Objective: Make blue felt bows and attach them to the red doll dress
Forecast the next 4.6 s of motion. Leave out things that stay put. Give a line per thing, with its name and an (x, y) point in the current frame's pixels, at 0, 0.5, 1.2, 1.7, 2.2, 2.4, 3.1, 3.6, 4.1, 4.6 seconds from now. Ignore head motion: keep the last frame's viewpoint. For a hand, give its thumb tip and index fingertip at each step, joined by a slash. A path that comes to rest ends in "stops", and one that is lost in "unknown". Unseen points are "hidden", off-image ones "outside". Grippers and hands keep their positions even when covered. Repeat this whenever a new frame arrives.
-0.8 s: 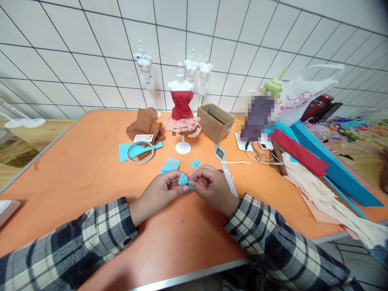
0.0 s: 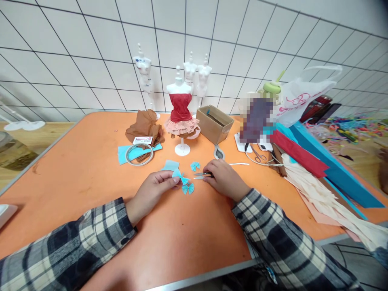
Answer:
blue felt bow: (181, 177) (181, 176) (182, 181) (181, 180) (181, 179) (181, 179) (181, 179) (182, 179) (185, 181) (184, 187)
black-handled thread snips: (204, 175) (200, 177) (196, 185) (196, 184) (196, 184) (196, 184) (197, 185) (199, 184) (206, 176) (224, 179)
left hand: (182, 180)/(183, 183) (182, 179)/(184, 180) (185, 182)/(186, 183) (183, 181)/(181, 187) (182, 182)/(182, 186) (182, 182)/(182, 187) (182, 182)/(182, 188) (183, 181)/(182, 187) (183, 182)/(187, 179) (182, 184)/(187, 174)
right hand: (205, 177)/(205, 172) (197, 180)/(198, 176) (188, 191)/(193, 183) (188, 187)/(193, 182) (188, 187)/(192, 182) (188, 187)/(192, 183) (189, 187)/(192, 184) (189, 187)/(193, 181) (202, 179)/(203, 174) (190, 184)/(192, 186)

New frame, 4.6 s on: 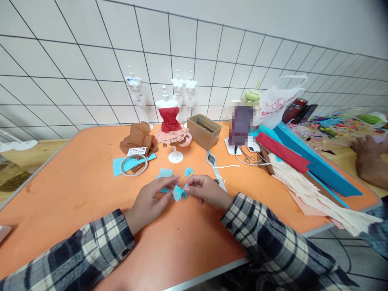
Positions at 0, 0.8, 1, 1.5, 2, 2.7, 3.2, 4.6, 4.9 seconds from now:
blue felt bow: (178, 192) (175, 185) (176, 183) (177, 184) (176, 185) (179, 187) (162, 178) hidden hidden
blue felt bow: (184, 196) (184, 196) (184, 196) (184, 196) (184, 196) (184, 196) (184, 196) (185, 192) (182, 175)
left hand: (175, 190)/(181, 180) (183, 189)/(181, 193) (185, 190)/(183, 191) (182, 190)/(181, 194) (185, 192)/(184, 194) (183, 196)/(181, 200) (146, 171)/(149, 186) (176, 192)/(176, 191) (176, 185)/(176, 177)
right hand: (183, 189)/(186, 191) (182, 185)/(183, 186) (184, 182)/(183, 185) (183, 183)/(184, 185) (183, 186)/(184, 186) (183, 186)/(186, 188) (166, 177)/(167, 179) (184, 183)/(184, 184) (184, 176)/(185, 177)

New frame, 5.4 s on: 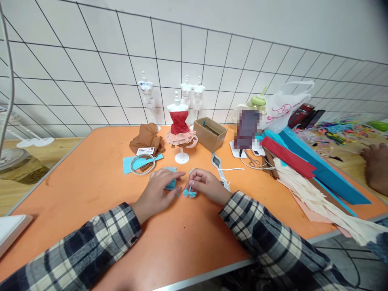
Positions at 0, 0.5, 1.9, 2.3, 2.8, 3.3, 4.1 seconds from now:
blue felt bow: (190, 193) (187, 187) (172, 182) (168, 180) (174, 180) (163, 167) (169, 172)
left hand: (179, 187)/(186, 177) (190, 190)/(189, 186) (175, 184)/(172, 184) (170, 182)/(170, 182) (175, 182)/(173, 182) (166, 171)/(159, 167) (170, 175)/(167, 171)
right hand: (186, 183)/(191, 184) (188, 178)/(192, 178) (219, 131)/(218, 130) (218, 130)/(216, 131) (219, 132)/(214, 126) (187, 183)/(188, 183) (184, 188)/(184, 189)

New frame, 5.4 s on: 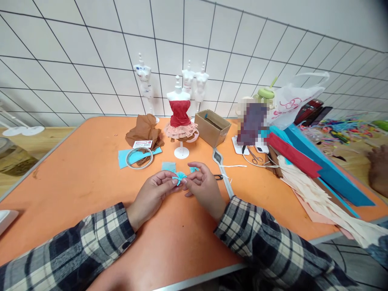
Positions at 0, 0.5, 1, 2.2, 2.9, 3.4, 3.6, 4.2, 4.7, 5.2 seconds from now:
blue felt bow: (180, 177) (181, 178) (183, 180) (180, 182) (189, 199) (189, 193) (189, 193) (187, 188) (187, 185) (182, 189)
left hand: (179, 181)/(178, 178) (181, 182)/(179, 179) (182, 184)/(181, 182) (179, 182)/(179, 182) (174, 196)/(186, 197) (177, 194)/(185, 193) (179, 191)/(185, 191) (184, 187)/(184, 189) (183, 186)/(182, 188) (184, 188)/(184, 191)
right hand: (182, 180)/(188, 168) (180, 180)/(186, 179) (183, 184)/(184, 173) (185, 186)/(186, 169) (183, 193)/(184, 194) (184, 190)/(188, 190) (185, 188)/(187, 189) (186, 192)/(186, 188) (185, 188)/(186, 185) (189, 191)/(185, 192)

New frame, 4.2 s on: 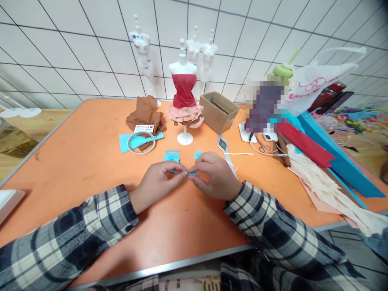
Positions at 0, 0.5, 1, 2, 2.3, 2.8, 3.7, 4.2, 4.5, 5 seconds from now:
blue felt bow: (190, 174) (190, 171) (185, 174) (186, 169) (187, 171) (185, 172) (184, 165) (188, 165) (189, 167) (189, 169)
left hand: (187, 173)/(187, 175) (186, 171)/(185, 174) (188, 174)/(187, 177) (187, 170)/(186, 176) (187, 170)/(187, 178) (187, 169)/(186, 179) (187, 167)/(186, 168) (189, 170)/(187, 160) (189, 172)/(188, 166) (191, 170)/(190, 167)
right hand: (190, 178)/(189, 173) (188, 174)/(189, 171) (193, 176)/(188, 177) (190, 175)/(189, 164) (189, 176)/(188, 174) (190, 175)/(190, 174) (187, 169)/(189, 170) (190, 172)/(191, 172) (193, 172)/(191, 170) (187, 174)/(189, 173)

